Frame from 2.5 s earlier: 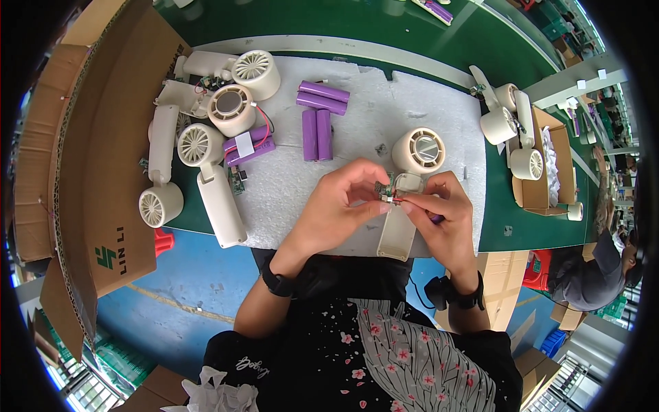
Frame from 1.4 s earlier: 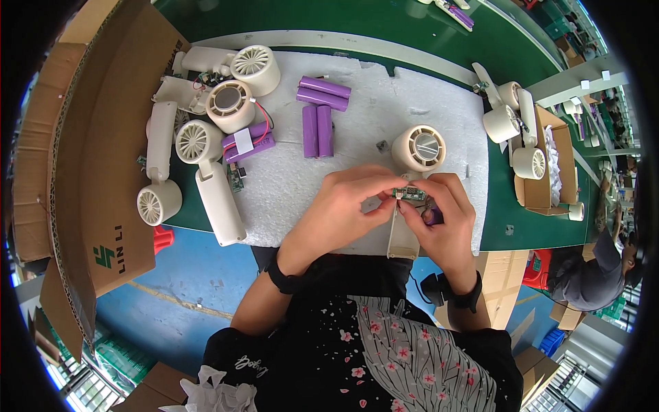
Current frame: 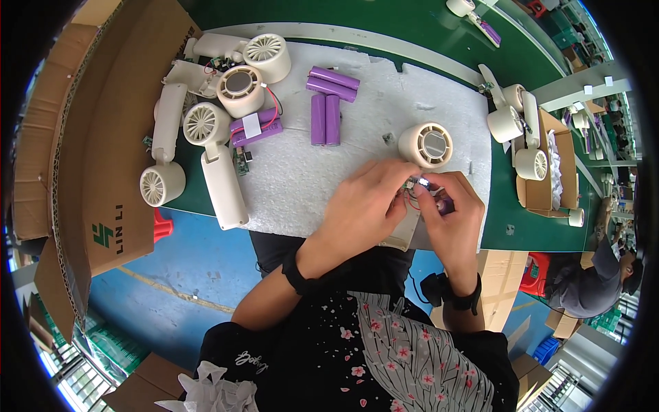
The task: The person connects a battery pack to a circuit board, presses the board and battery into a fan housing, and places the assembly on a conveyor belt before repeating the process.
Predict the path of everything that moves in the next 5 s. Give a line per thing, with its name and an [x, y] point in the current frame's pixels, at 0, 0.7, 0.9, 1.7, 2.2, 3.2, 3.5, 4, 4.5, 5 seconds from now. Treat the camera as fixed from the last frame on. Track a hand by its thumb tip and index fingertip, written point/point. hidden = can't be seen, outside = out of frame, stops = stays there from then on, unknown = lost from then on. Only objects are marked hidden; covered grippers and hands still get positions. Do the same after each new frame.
white fan housing: [420, 165] [420, 165] [420, 165] [417, 177] [421, 178] [415, 179] [420, 177] [427, 179] [424, 176] [420, 178]
purple battery pack: [443, 203] [441, 207] [439, 205] [442, 220] [439, 206] [440, 208] [440, 207] [439, 208] [447, 207] [442, 242]
left hand: [400, 197]/[415, 169] [400, 198]/[415, 168] [398, 196]/[413, 167] [401, 198]/[421, 185] [399, 198]/[418, 183] stops
right hand: [419, 191]/[425, 176] [417, 194]/[422, 180] [417, 191]/[422, 179] [424, 224]/[427, 188] [455, 208]/[459, 195] [453, 216]/[454, 201] [452, 219]/[454, 212] [460, 212]/[462, 210] [500, 210]/[514, 177] [435, 250]/[426, 204]

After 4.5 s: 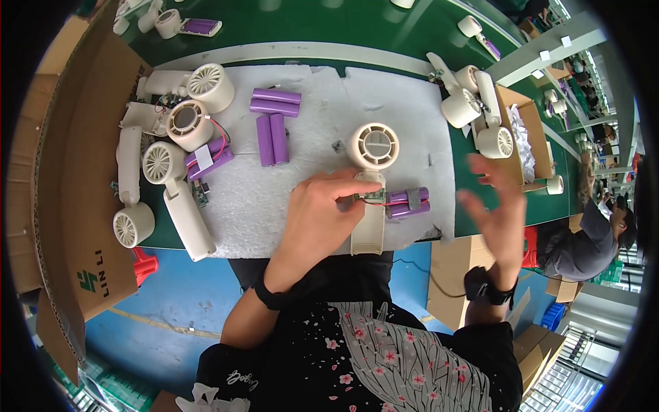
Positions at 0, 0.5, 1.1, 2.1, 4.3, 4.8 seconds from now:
purple battery pack: [408, 203] [409, 239] [405, 242] [373, 233] hidden hidden
purple battery pack: [275, 102] [275, 102] [275, 102] [275, 102] [275, 97] outside
left hand: [355, 203]/[372, 182] [356, 205]/[372, 182] [365, 207]/[376, 184] [354, 204]/[380, 185] [338, 185]/[329, 161] [338, 194]/[332, 168]
right hand: [466, 194]/[475, 159] [405, 248]/[386, 204] [409, 284]/[385, 206] [379, 263]/[377, 223] [285, 114]/[283, 91] outside

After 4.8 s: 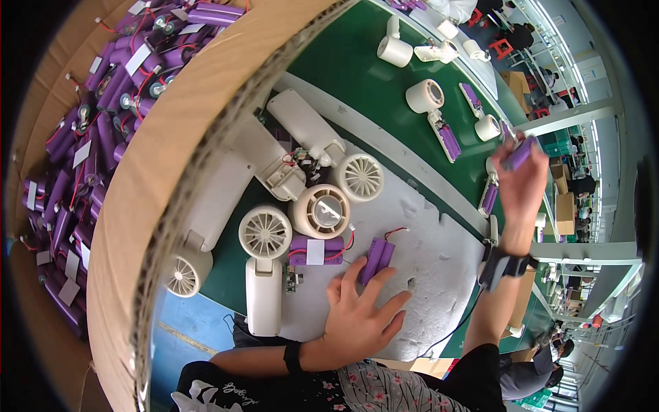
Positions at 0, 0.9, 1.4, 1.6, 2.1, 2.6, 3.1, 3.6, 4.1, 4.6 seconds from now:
purple battery pack: [520, 153] [463, 81] [430, 62] [437, 70] [450, 144] [450, 247] [432, 342] [452, 362] [447, 347] [453, 309]
white fan housing: [393, 45] [393, 45] [402, 28] [405, 33] [496, 219] [506, 257] [437, 291] [431, 288] stops
white fan housing: [436, 51] [454, 67] [416, 71] [424, 76] [493, 257] [480, 278] [486, 278] stops
small green circuit board: hidden hidden [385, 42] [390, 45] [471, 224] [479, 246] [399, 272] [420, 300] [420, 300] [411, 294]
left hand: [395, 314]/[405, 297] [396, 308]/[402, 293] [398, 308]/[403, 294] [396, 307]/[401, 293] [382, 291]/[398, 275] [362, 281]/[388, 273] [364, 279]/[390, 268] [420, 347]/[432, 334] [423, 330]/[421, 322] [400, 290]/[411, 281]
right hand: [525, 145]/[512, 135] [443, 58]/[449, 69] [393, 44]/[403, 47] [399, 48]/[410, 50] [485, 236]/[493, 239] [492, 255]/[497, 261] [421, 294]/[419, 293] [466, 326]/[465, 319] [425, 331]/[432, 325] [432, 294]/[432, 288]

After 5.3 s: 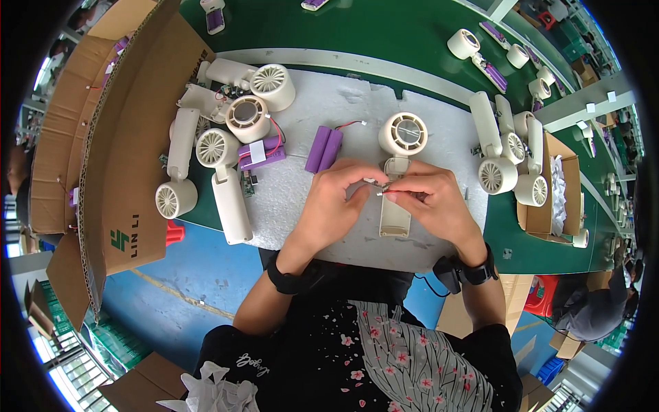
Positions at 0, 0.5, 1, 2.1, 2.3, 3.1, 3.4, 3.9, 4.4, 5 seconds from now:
purple battery pack: [422, 196] [434, 189] [419, 197] [425, 205] [423, 207] [422, 203] [422, 203] [418, 205] [417, 204] [427, 202]
small green circuit board: [377, 185] [379, 185] [378, 188] [386, 184] [387, 180] [398, 177] stops
left hand: [367, 190]/[380, 177] [377, 196]/[387, 177] [377, 201]/[383, 176] [379, 204]/[383, 183] [379, 201]/[381, 182] [378, 199]/[393, 174] [377, 200]/[388, 173] [376, 205]/[389, 180] [375, 204]/[389, 182] [384, 205]/[394, 171]
right hand: [391, 196]/[388, 188] [401, 188]/[399, 179] [390, 201]/[387, 189] [399, 197]/[401, 198] [399, 199]/[402, 200] [397, 196]/[402, 175] [397, 199]/[400, 172] [399, 203]/[397, 174] [398, 203]/[395, 172] [399, 197]/[404, 174]

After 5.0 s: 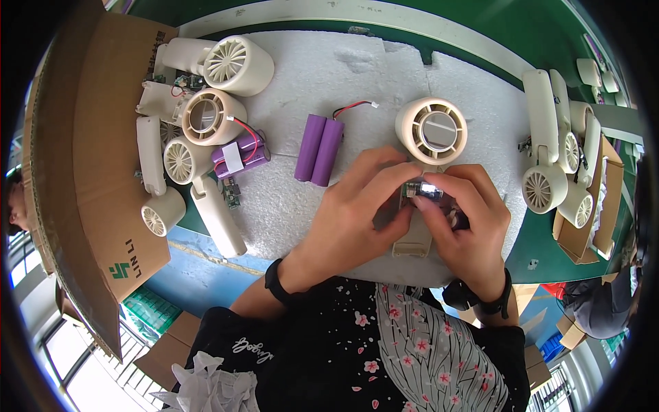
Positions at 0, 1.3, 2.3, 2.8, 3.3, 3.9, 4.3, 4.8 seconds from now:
purple battery pack: [455, 216] [456, 212] [461, 207] [469, 227] [458, 218] [454, 217] [450, 218] [449, 218]
white adhesive backing paper: hidden hidden hidden [472, 231] [465, 222] [457, 217] [453, 218] [451, 217]
left hand: [401, 206]/[416, 171] [401, 201]/[425, 165] [407, 196]/[434, 184] [406, 206]/[431, 190] [405, 197]/[430, 180] [395, 199]/[421, 183] [392, 199]/[417, 181] [388, 201]/[415, 180]
right hand: [421, 201]/[429, 177] [426, 191]/[432, 177] [430, 210]/[438, 170] [466, 242]/[463, 201] [471, 237]/[474, 227] [455, 240]/[460, 230] [452, 242]/[458, 230] [452, 245]/[456, 232]

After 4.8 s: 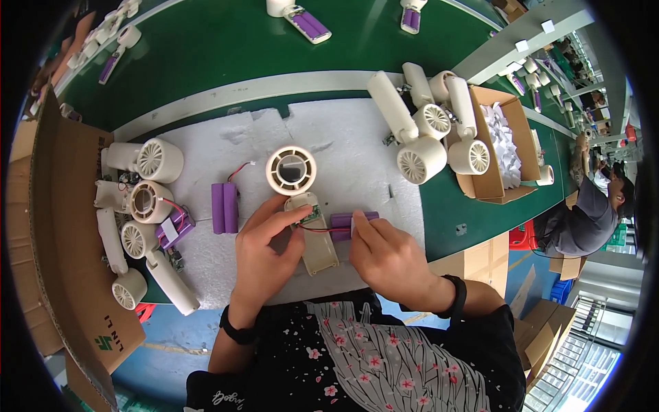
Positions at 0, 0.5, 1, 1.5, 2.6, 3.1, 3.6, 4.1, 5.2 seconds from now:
purple battery pack: [352, 226] [355, 223] [358, 222] [356, 222] [361, 258] [356, 270] [335, 258] [330, 253] [325, 247]
left hand: [294, 231]/[305, 207] [299, 229]/[310, 205] [301, 227]/[312, 204] [300, 227]/[312, 204] [308, 228]/[313, 202] [316, 233]/[314, 205] [309, 232]/[317, 203] [308, 230]/[317, 203] [324, 253]/[319, 208]
right hand: [367, 247]/[362, 234] [368, 240]/[365, 229] [370, 239]/[366, 230] [375, 231]/[375, 226] [375, 280]/[338, 226] [372, 298]/[331, 236] [351, 280]/[322, 237] [344, 278]/[322, 237] [344, 270]/[318, 232]

